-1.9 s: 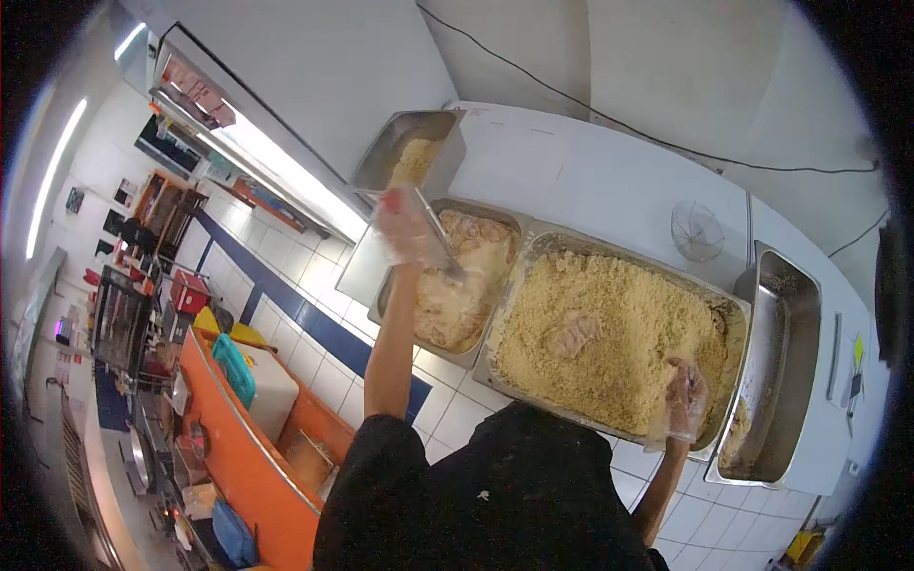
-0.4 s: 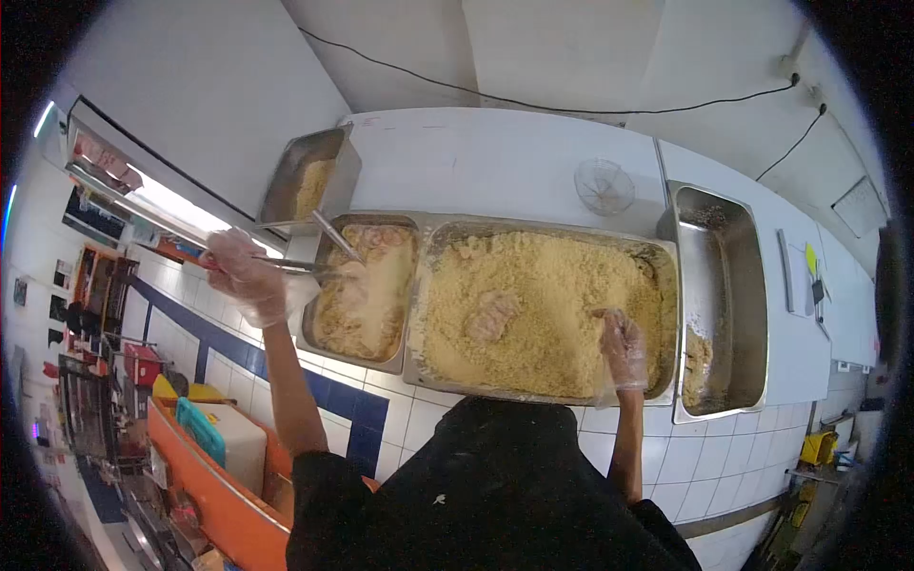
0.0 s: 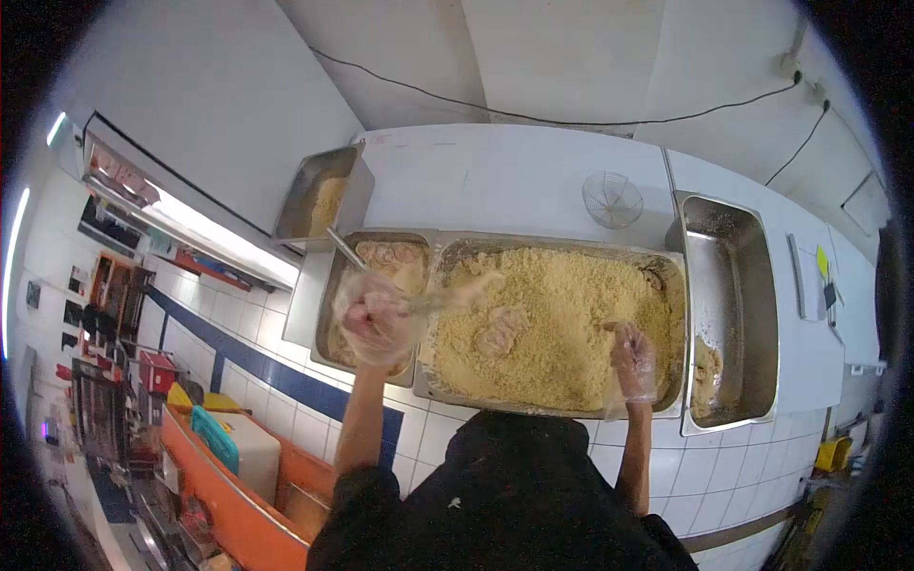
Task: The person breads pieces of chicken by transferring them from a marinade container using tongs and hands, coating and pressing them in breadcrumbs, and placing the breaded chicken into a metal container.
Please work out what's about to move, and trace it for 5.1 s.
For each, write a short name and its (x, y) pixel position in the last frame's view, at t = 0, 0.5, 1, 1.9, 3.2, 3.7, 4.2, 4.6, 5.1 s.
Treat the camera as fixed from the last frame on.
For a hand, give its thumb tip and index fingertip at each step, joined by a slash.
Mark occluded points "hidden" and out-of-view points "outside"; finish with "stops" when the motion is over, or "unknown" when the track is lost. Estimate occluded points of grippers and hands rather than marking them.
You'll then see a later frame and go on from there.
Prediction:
metal tongs with red handles: (414, 304) (310, 330) (330, 338) stops
chicken piece: (501, 331) (501, 331) (501, 331) hidden hidden hidden hidden (561, 303) hidden
left hand: (386, 293)/(384, 307) (281, 317)/(267, 327) (276, 329)/(268, 333) (473, 297)/(498, 293) (499, 271)/(495, 263) (505, 272)/(487, 259) (511, 311)/(471, 313) (539, 300)/(502, 270) (488, 342)/(474, 344)
right hand: (620, 323)/(608, 327) (649, 322)/(640, 319) (623, 316)/(626, 315) (566, 284)/(558, 287) (497, 318)/(499, 289) (479, 328)/(481, 306) (497, 346)/(526, 313) (557, 324)/(562, 278) (581, 352)/(608, 350)

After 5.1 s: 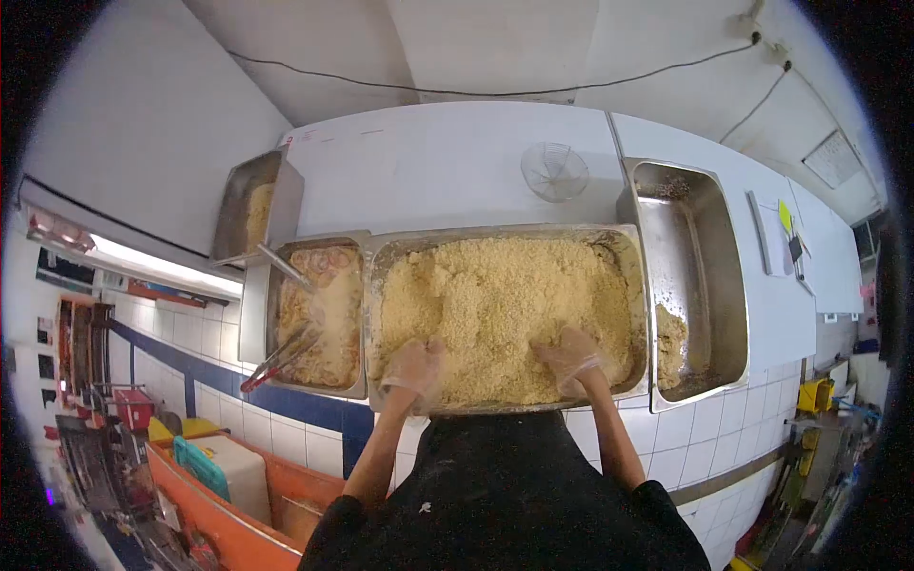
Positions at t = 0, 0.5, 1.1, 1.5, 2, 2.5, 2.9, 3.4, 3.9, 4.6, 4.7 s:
chicken piece: hidden hidden hidden hidden hidden hidden (442, 266) (456, 273) (473, 281) hidden hidden
left hand: (436, 341)/(422, 344) (471, 266)/(459, 254) (481, 277)/(477, 261) (481, 260)/(478, 247) (476, 272)/(467, 259) (472, 307)/(457, 311) (449, 276)/(416, 260) (447, 344)/(440, 344) (470, 283)/(457, 266) (512, 273)/(493, 262) (515, 249)/(498, 244)
right hand: (534, 341)/(564, 334) (495, 284)/(515, 270) (490, 292)/(502, 267) (486, 271)/(496, 254) (484, 289)/(498, 269) (512, 310)/(532, 276) (560, 281)/(584, 241) (544, 348)/(557, 341) (559, 271)/(567, 276) (520, 269)/(525, 259) (526, 249)/(530, 243)

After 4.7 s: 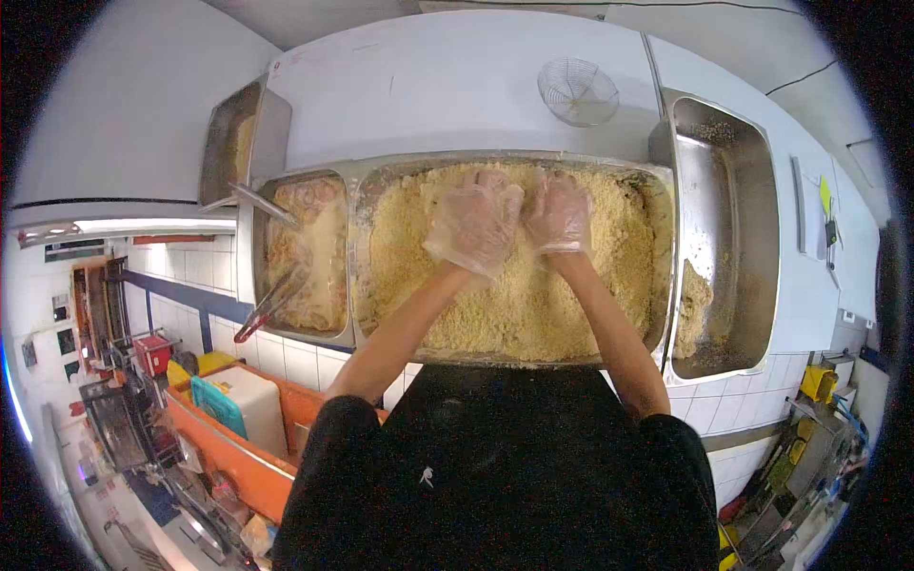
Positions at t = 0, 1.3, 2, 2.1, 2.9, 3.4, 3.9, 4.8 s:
chicken piece: hidden (557, 219) (595, 244) (569, 266) (687, 286) (679, 291) (676, 276) (687, 322)
chicken piece: hidden (479, 230) (479, 183) (522, 182) (698, 221) (718, 225) (719, 231) (713, 304)
left hand: (521, 187)/(501, 178) (473, 237)/(449, 222) (486, 205)/(468, 192) (531, 205)/(510, 195) (700, 196)/(684, 165) (739, 227)/(711, 214) (737, 239)/(715, 215) (719, 291)/(711, 275)
right hand: (538, 184)/(544, 176) (562, 218)/(572, 199) (597, 263)/(593, 233) (588, 263)/(579, 231) (693, 271)/(702, 266) (677, 294)/(679, 281) (677, 283)/(674, 262) (754, 287)/(744, 277)

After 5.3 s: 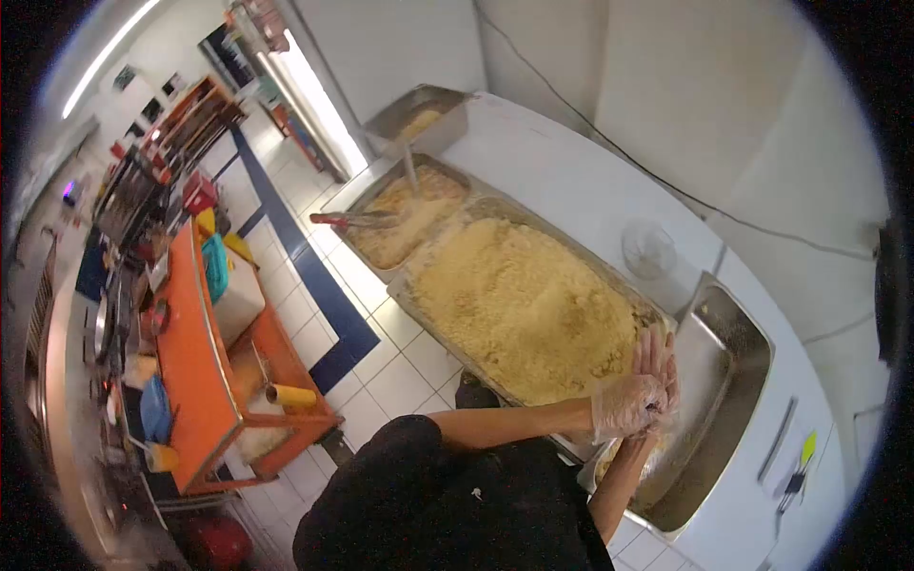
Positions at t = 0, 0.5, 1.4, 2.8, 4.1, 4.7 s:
metal tongs with red handles: (354, 220) (354, 220) (391, 195) (380, 198) (448, 275) (430, 170)
left hand: (664, 416)/(656, 409) (495, 281)/(493, 283) (350, 192)/(345, 179) (373, 142)/(370, 155) (397, 216)/(405, 218) (423, 130)/(417, 146)
right hand: (679, 363)/(668, 331) (390, 208)/(396, 205) (359, 185)/(358, 181) (539, 283)/(529, 290) (601, 340)/(587, 342) (583, 325)/(572, 327)

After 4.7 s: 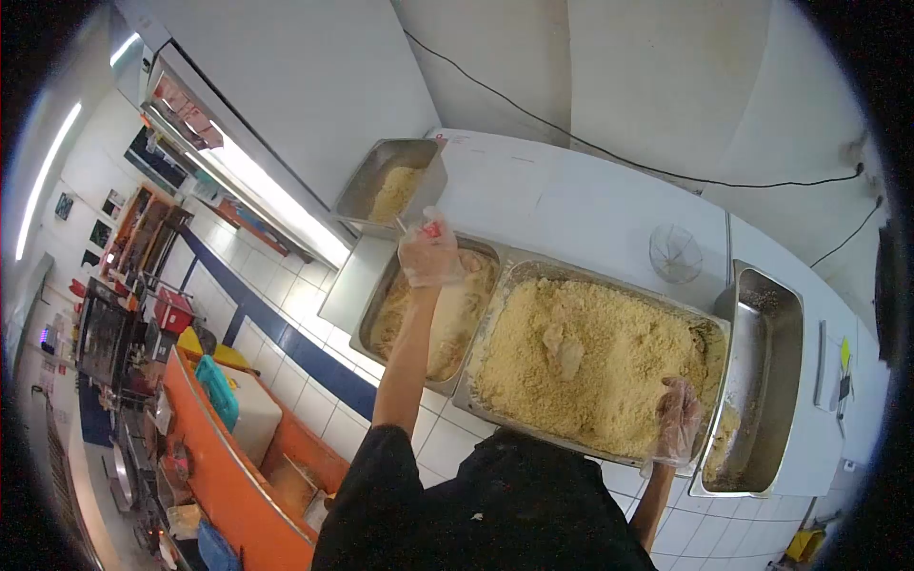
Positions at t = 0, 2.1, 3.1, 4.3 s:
metal tongs with red handles: (433, 243) (603, 361) (380, 326) (387, 329)
chicken piece: hidden (613, 349) (615, 368) (615, 368)
left hand: (433, 212)/(427, 230) (568, 361)/(560, 350) (349, 322)/(340, 328) (534, 379)/(518, 383)
right hand: (679, 380)/(665, 383) (708, 386)/(690, 388) (671, 342)/(672, 336) (632, 400)/(634, 395)

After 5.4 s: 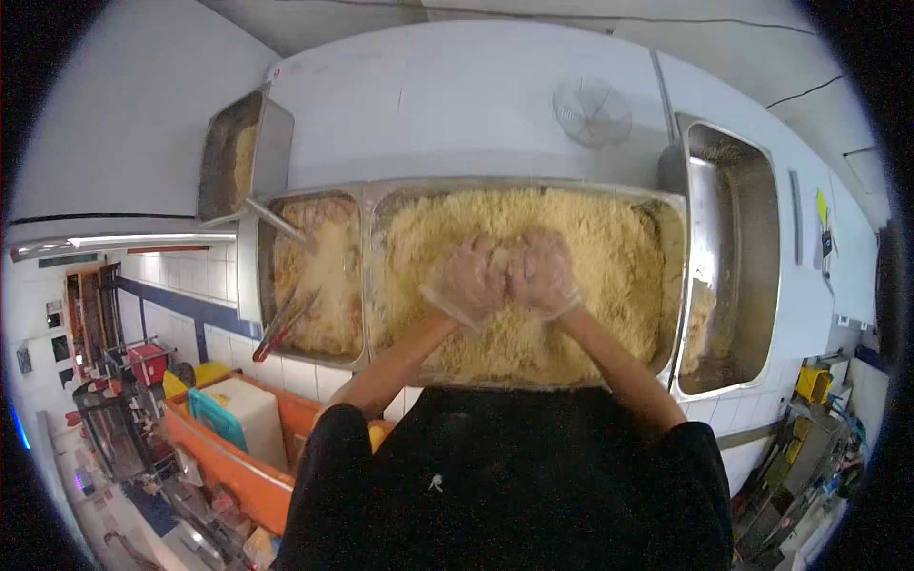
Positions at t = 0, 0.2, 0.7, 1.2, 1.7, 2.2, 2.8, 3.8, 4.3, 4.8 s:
chicken piece: hidden hidden (467, 309) (511, 263) hidden hidden hidden hidden hidden (510, 243)
chicken piece: hidden hidden (552, 283) (584, 245) hidden hidden hidden hidden (572, 262) (616, 267)
left hand: (505, 254)/(493, 227) (506, 240)/(486, 234) (480, 315)/(463, 277) (514, 268)/(491, 257) (445, 287)/(450, 286) (549, 229)/(526, 231) (551, 219)/(540, 201) (559, 238)/(538, 218) (515, 261)/(487, 262) (504, 257)/(491, 240)
right hand: (516, 249)/(517, 238) (509, 249)/(511, 246) (547, 296)/(556, 255) (572, 274)/(584, 242) (567, 319)/(564, 310) (560, 232)/(562, 218) (544, 240)/(547, 214) (543, 234)/(550, 209) (576, 264)/(582, 241) (612, 294)/(624, 256)

